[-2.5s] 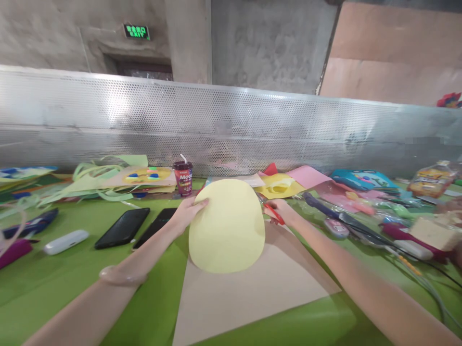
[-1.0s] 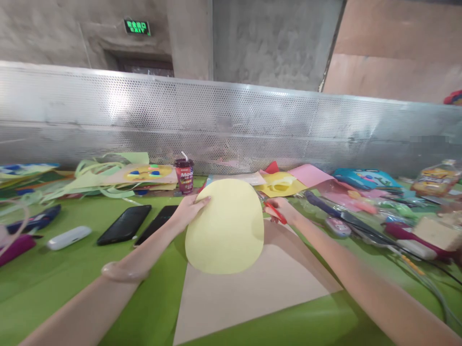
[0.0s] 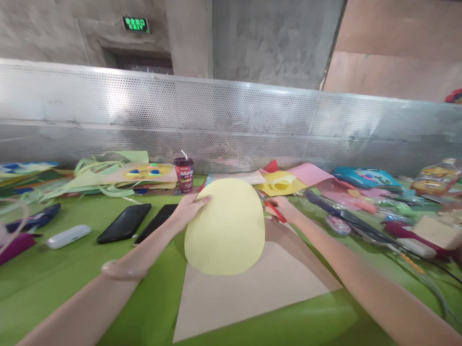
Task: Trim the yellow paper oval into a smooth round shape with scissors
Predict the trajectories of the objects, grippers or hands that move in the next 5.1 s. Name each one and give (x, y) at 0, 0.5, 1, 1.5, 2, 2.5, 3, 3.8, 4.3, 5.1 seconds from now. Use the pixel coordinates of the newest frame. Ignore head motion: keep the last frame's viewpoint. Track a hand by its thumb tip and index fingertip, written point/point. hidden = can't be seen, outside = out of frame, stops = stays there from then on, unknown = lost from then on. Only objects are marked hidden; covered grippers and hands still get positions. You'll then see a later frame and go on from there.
yellow paper oval: (225, 228) (224, 227) (225, 229) (223, 230) (222, 229) (222, 231) (223, 232) (223, 232) (222, 234) (221, 238)

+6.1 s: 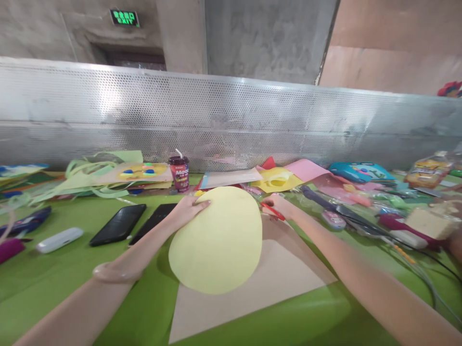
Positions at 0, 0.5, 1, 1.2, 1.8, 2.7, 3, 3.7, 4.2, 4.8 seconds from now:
yellow paper oval: (217, 240) (216, 243) (216, 245) (215, 246) stops

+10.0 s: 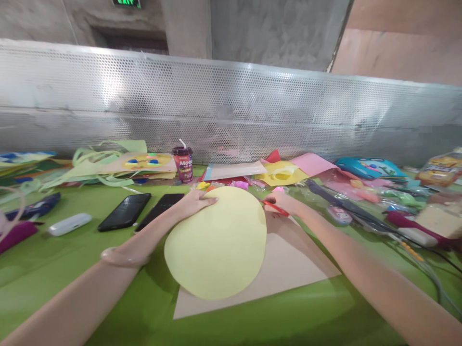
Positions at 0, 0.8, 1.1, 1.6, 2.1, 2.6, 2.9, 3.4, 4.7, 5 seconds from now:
yellow paper oval: (217, 243) (219, 248) (225, 257) (238, 197) (217, 202) (212, 195) (206, 191) (219, 192) stops
red-handled scissors: (271, 206) (269, 195) (263, 197) (283, 175) (270, 189) (273, 184) (275, 183) (268, 193) stops
left hand: (219, 199)/(218, 204) (221, 201)/(220, 208) (227, 202)/(228, 207) (217, 188)/(215, 187) (198, 197)/(197, 200) (187, 195)/(187, 195) (185, 189)/(185, 189) (193, 184)/(193, 184) stops
right hand: (269, 209)/(270, 212) (260, 195)/(266, 202) (255, 204)/(262, 204) (271, 177)/(275, 181) (269, 194)/(271, 194) (271, 188)/(273, 189) (273, 186)/(275, 189) (262, 193)/(265, 198) stops

